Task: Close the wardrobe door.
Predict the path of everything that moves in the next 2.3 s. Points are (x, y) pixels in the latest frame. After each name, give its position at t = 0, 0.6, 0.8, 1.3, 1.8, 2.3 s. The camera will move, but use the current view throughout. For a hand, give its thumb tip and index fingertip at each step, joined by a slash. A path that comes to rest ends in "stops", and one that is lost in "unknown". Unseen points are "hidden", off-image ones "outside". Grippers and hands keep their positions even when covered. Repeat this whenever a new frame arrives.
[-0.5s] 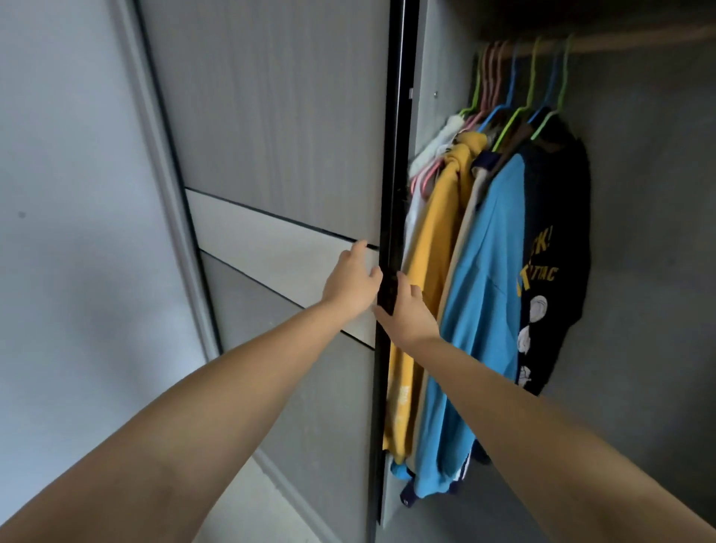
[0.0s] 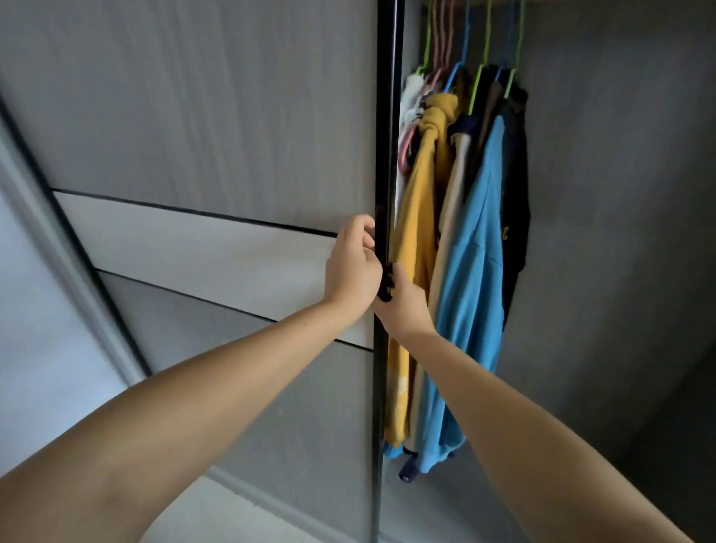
gray sliding wardrobe door: (241, 257) (329, 270) (383, 277) (532, 261) (638, 267) (707, 284)
left hand: (361, 251)/(375, 226) (515, 272)/(538, 243) (589, 308)/(639, 274) (593, 338)/(702, 255) outside outside
right hand: (368, 290)/(377, 278) (507, 320)/(529, 311) (602, 339)/(627, 309) (710, 339)/outside outside outside

